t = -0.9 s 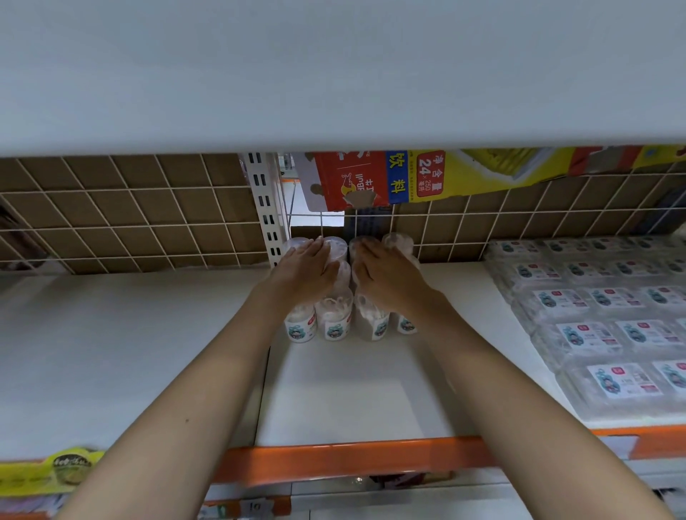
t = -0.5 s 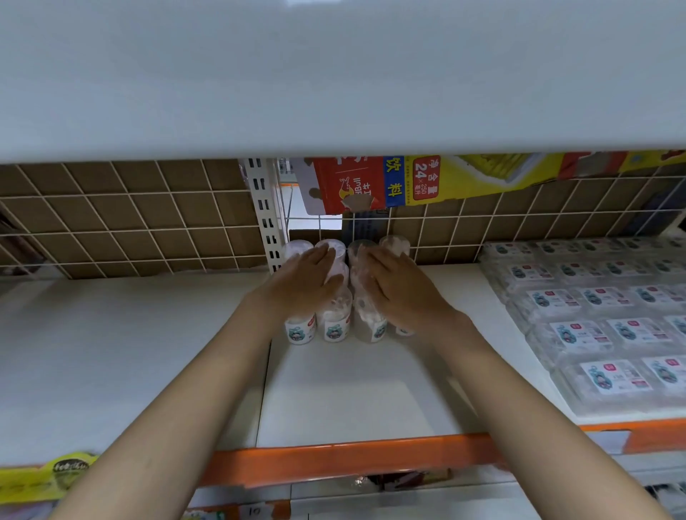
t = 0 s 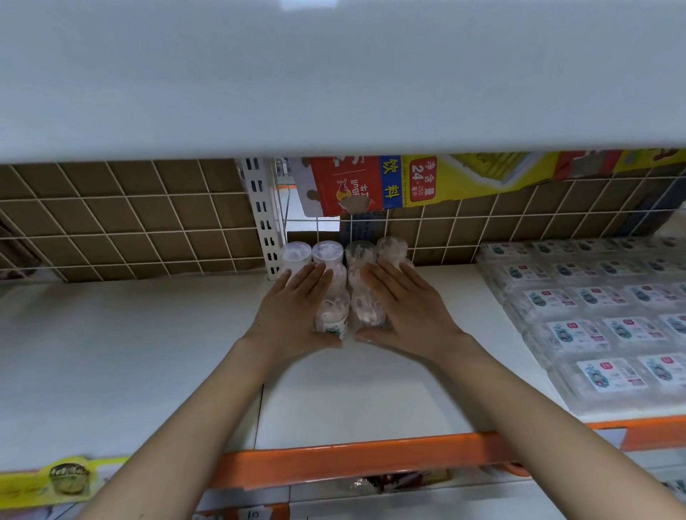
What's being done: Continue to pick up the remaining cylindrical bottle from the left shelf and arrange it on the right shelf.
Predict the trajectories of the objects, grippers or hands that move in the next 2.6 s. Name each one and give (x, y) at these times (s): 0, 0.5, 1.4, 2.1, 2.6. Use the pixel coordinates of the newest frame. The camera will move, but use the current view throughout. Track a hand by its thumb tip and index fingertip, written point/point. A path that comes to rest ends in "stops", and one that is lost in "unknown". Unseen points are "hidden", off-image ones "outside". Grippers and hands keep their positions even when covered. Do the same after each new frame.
left hand: (340, 351)/(319, 289) (340, 346)/(324, 272) (311, 339)/(307, 271) (335, 316)/(324, 276) (334, 317)/(330, 275)
right hand: (354, 332)/(369, 275) (353, 328)/(368, 274) (375, 335)/(381, 285) (367, 337)/(383, 293) (368, 337)/(383, 292)

